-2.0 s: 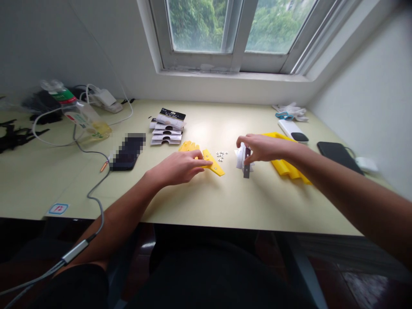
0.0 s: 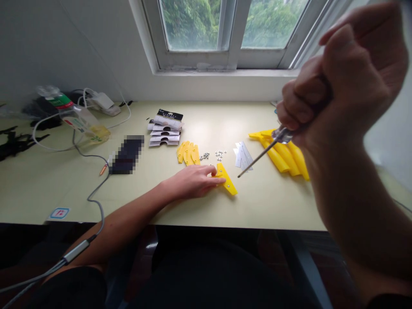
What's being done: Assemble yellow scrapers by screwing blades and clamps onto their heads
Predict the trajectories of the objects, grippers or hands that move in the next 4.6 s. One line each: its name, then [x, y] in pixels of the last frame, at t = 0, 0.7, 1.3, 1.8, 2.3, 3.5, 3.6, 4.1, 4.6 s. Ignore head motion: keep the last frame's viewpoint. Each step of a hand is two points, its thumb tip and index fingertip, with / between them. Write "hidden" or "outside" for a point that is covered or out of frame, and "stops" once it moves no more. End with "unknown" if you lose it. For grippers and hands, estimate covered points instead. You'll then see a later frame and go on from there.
purple-handled screwdriver: [278, 139] [256, 135] [258, 131] [234, 137] [245, 129] [245, 129] [245, 130] [246, 129] [268, 131]
right hand: [332, 29]/[334, 50] [286, 66]/[289, 77] [279, 70]/[285, 79] [240, 65]/[236, 76] [249, 112]/[250, 110] [247, 112]/[253, 106] [251, 113]/[253, 111] [251, 126]/[245, 107] [274, 117]/[282, 103]

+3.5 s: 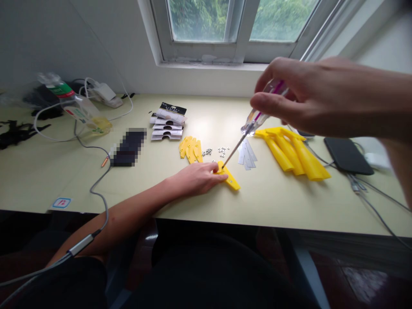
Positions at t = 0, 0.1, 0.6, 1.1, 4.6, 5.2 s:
yellow scraper handle: [223, 175] [223, 175] [223, 176] [222, 176] [223, 171] [201, 147]
purple-handled screwdriver: [253, 124] [253, 125] [255, 124] [278, 127] hidden [277, 175]
left hand: [220, 181]/[227, 178] [221, 181]/[227, 179] [221, 181]/[226, 179] [221, 182]/[227, 180] [217, 178]/[227, 174] [197, 154]/[207, 150]
right hand: [258, 105]/[263, 100] [262, 107]/[263, 105] [261, 121]/[255, 101] [287, 112]/[296, 97] unknown

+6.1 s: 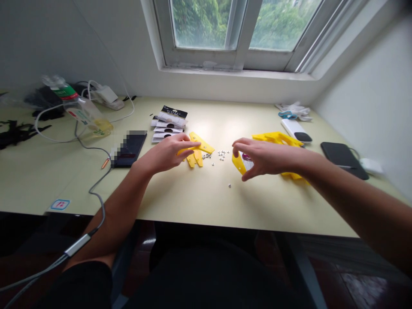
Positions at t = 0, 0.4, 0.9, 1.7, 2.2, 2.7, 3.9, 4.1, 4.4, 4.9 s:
yellow scraper handle: [196, 144] [176, 131] [176, 132] [181, 136] [187, 140] [210, 153] [211, 155] [209, 151] stops
purple-handled screwdriver: [286, 161] [245, 156] [268, 159] [265, 154] [269, 145] [261, 154] [264, 159] [266, 162] [257, 168] [254, 169]
yellow clamp plate: [239, 163] [202, 162] [198, 156] stops
left hand: [193, 151]/[202, 146] [177, 138]/[183, 131] [177, 140]/[184, 133] [181, 144]/[189, 138] [186, 148]/[194, 141] [205, 161]/[214, 156] [207, 164]/[216, 158] [206, 161]/[215, 155] stops
right hand: [241, 180]/[234, 161] [205, 177]/[203, 161] [222, 174]/[224, 163] [212, 165]/[219, 156] [219, 152]/[225, 145] [219, 150]/[222, 145] [227, 155]/[227, 153] [228, 159]/[227, 157] [221, 158]/[218, 151] [218, 159]/[216, 154]

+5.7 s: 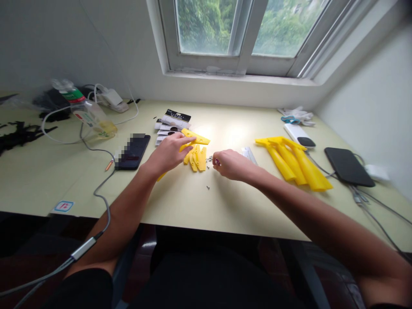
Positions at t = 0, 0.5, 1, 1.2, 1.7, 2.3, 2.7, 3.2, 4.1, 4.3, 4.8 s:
yellow scraper handle: [189, 141] [191, 141] [190, 141] [190, 141] [190, 144] [208, 158] [310, 148] [307, 159] hidden hidden hidden
purple-handled screwdriver: [245, 175] [248, 196] [253, 186] [260, 190] [256, 180] [246, 180] hidden hidden hidden hidden hidden
pile of yellow scraper handles: [293, 161] [293, 161] [293, 161] [293, 161] [293, 161] [293, 161] [293, 161] [293, 161] [286, 155] [282, 150] [269, 138]
left hand: [192, 147]/[197, 139] [193, 147]/[198, 140] [193, 147]/[198, 139] [193, 147]/[198, 140] [195, 148]/[198, 141] [206, 140]/[204, 143] [206, 159]/[208, 148] [206, 166]/[205, 150] [205, 158]/[202, 142] [205, 158]/[203, 142] [209, 152]/[207, 138]
right hand: [218, 165]/[216, 167] [204, 187]/[208, 185] [217, 176]/[217, 177] [220, 179]/[219, 178] [215, 164]/[217, 166] [205, 170]/[207, 161] [301, 158]/[307, 151] [300, 166]/[311, 154] [288, 174]/[302, 153] [284, 168]/[297, 149] [274, 153]/[288, 138]

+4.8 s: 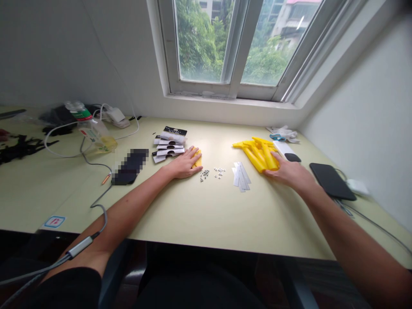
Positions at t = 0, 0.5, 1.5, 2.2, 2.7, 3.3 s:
stack of metal blades: [241, 176] [241, 176] [239, 164] stops
left hand: [203, 167]/[202, 154] [204, 165]/[206, 153] [230, 189]/[227, 170] [230, 166]/[228, 151] [211, 175]/[217, 168] [214, 185]/[215, 170]
right hand: [263, 168]/[276, 154] [269, 165]/[279, 150] [238, 173]/[233, 165] [243, 175]/[237, 168] [243, 175]/[237, 168] [229, 174]/[217, 165]

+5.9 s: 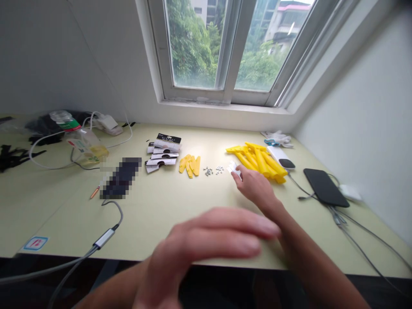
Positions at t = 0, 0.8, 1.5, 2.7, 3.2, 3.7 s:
yellow scraper handle: hidden [259, 158] [194, 152] [173, 150] [184, 159] [190, 162]
black and white cardboard sleeve: [168, 141] [168, 141] [168, 141] [181, 129] [169, 140] [169, 140]
right hand: [234, 173]/[237, 173] [254, 162]/[260, 158] [199, 167]/[198, 157] [185, 135]/[186, 136] [237, 166]/[234, 162] [235, 168]/[239, 170]

